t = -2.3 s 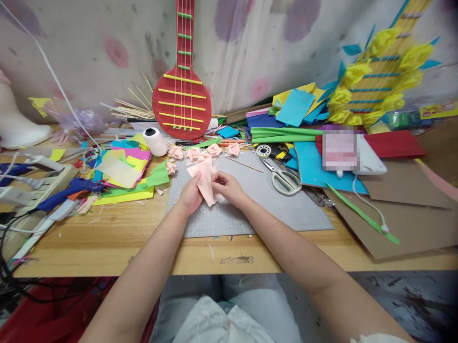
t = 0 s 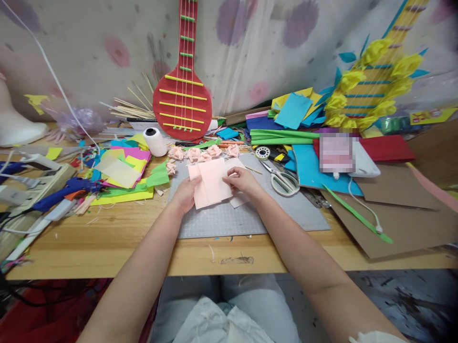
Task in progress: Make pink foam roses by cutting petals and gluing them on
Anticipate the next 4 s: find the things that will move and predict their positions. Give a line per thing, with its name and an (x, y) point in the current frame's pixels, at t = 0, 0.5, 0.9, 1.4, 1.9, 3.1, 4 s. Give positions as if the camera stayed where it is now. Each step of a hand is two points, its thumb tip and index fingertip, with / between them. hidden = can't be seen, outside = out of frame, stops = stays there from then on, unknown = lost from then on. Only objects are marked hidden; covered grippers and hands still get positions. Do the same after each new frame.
stack of pink foam squares: (210, 182) (187, 171) (211, 182) (210, 182) (205, 174) (125, 151) (137, 160)
thin pink foam sheets: (238, 183) (233, 183) (242, 174) stops
left hand: (204, 177)/(207, 173) (179, 167)/(182, 158) (204, 175)/(210, 169) (204, 174)/(207, 172) (200, 182)/(191, 170) (131, 153)/(123, 147) (135, 153)/(113, 142)
right hand: (221, 179)/(228, 177) (236, 181)/(242, 176) (214, 178)/(214, 163) (214, 175)/(216, 174) (210, 181)/(212, 164) (223, 170)/(227, 159) (245, 168)/(244, 162)

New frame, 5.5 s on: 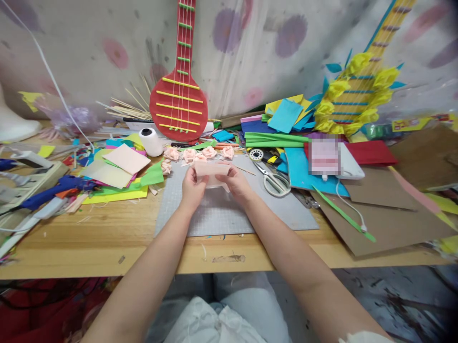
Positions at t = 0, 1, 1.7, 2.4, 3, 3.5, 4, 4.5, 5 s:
thin pink foam sheets: (212, 173) (213, 174) (201, 175) (209, 177) (210, 176) (206, 177) (205, 176) (208, 171) (209, 171)
left hand: (209, 177)/(202, 166) (208, 174)/(209, 173) (195, 169)/(198, 168) (198, 169)/(207, 168) (205, 172)/(207, 171) (198, 167)/(200, 166) (203, 171)/(202, 168) (199, 175)/(198, 172) (202, 173)/(199, 173)
right hand: (216, 176)/(218, 165) (219, 170)/(218, 165) (230, 167)/(235, 154) (209, 179)/(216, 167) (214, 172)/(217, 167) (210, 177)/(213, 173) (210, 176)/(211, 173) (213, 174)/(212, 166) (212, 173)/(212, 166)

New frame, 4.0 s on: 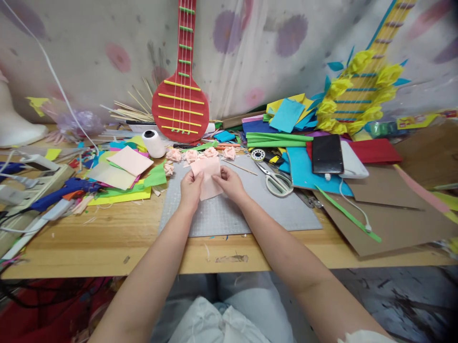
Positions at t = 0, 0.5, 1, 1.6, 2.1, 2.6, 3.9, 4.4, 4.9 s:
left hand: (205, 172)/(204, 169) (201, 176)/(200, 173) (204, 174)/(201, 174) (205, 177)/(200, 177) (209, 181)/(205, 173) (210, 179)/(204, 174) (204, 168)/(209, 171) stops
right hand: (212, 177)/(213, 174) (215, 175)/(214, 167) (214, 174)/(213, 167) (216, 176)/(217, 177) (212, 177)/(214, 177) (211, 177)/(212, 179) (209, 176)/(212, 178) (204, 182)/(203, 186) (205, 182)/(204, 184)

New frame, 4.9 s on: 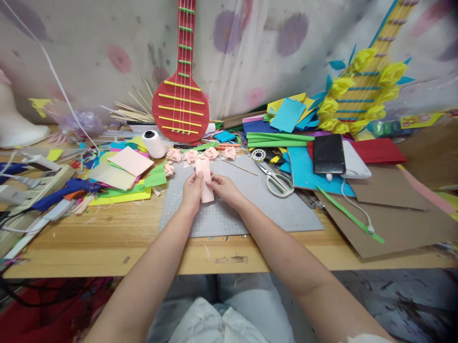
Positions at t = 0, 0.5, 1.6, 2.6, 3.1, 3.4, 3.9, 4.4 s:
thin pink foam sheets: (205, 180) (205, 180) (203, 178) (207, 174) (220, 184) (222, 182) (223, 183) (220, 189)
left hand: (205, 170)/(209, 172) (204, 170)/(205, 172) (201, 168)/(202, 172) (204, 171)/(203, 176) (218, 180)/(216, 184) (218, 181)/(211, 190) (217, 178)/(213, 195) (220, 190)/(216, 194)
right hand: (205, 182)/(204, 184) (206, 181)/(206, 183) (205, 184)/(207, 185) (207, 179)/(212, 181) (215, 174)/(222, 168) (220, 171)/(230, 165) (223, 168)/(232, 163) (219, 172)/(225, 168)

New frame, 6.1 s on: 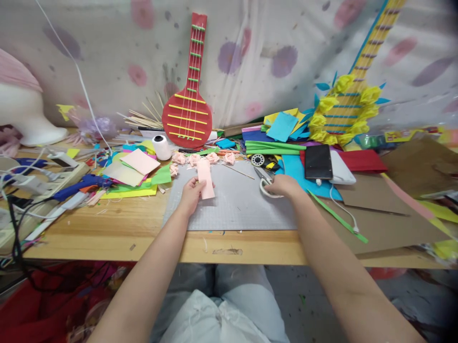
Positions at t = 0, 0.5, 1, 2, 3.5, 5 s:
thin pink foam sheets: (205, 179) (208, 180) (208, 180) (213, 190) (212, 180) (215, 189)
left hand: (208, 180)/(205, 180) (211, 182)/(208, 181) (212, 181)/(207, 183) (206, 176)/(207, 180) (210, 179)/(207, 183) (213, 190)/(208, 198)
right hand: (267, 187)/(273, 190) (263, 188)/(265, 185) (210, 180)/(211, 176) (220, 187)/(216, 187) (211, 182)/(219, 173) (213, 180)/(215, 183)

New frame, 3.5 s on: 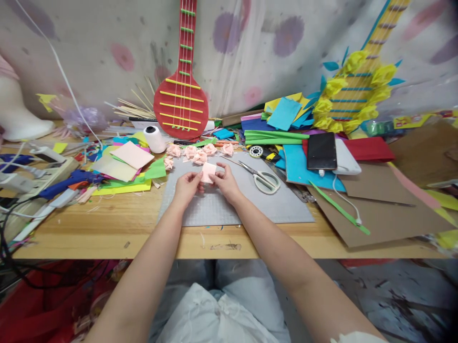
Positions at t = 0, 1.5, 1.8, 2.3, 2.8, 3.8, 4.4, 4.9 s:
thin pink foam sheets: (208, 173) (212, 183) (214, 184) (210, 180) (208, 176) (198, 169) (183, 168) (182, 163)
white-handled scissors: (262, 178) (262, 178) (262, 178) (262, 178) (262, 178) (251, 171) (228, 172) (221, 180)
left hand: (207, 173)/(203, 177) (210, 184)/(204, 192) (214, 184)/(210, 190) (212, 178)/(208, 181) (211, 176)/(206, 178) (195, 169)/(196, 169) (179, 167)/(183, 163) (176, 167)/(178, 163)
right hand: (208, 175)/(216, 166) (209, 174)/(211, 177) (212, 171)/(216, 176) (213, 170)/(216, 175) (212, 170)/(215, 172) (257, 177)/(258, 174) (222, 170)/(221, 176) (215, 173)/(212, 196)

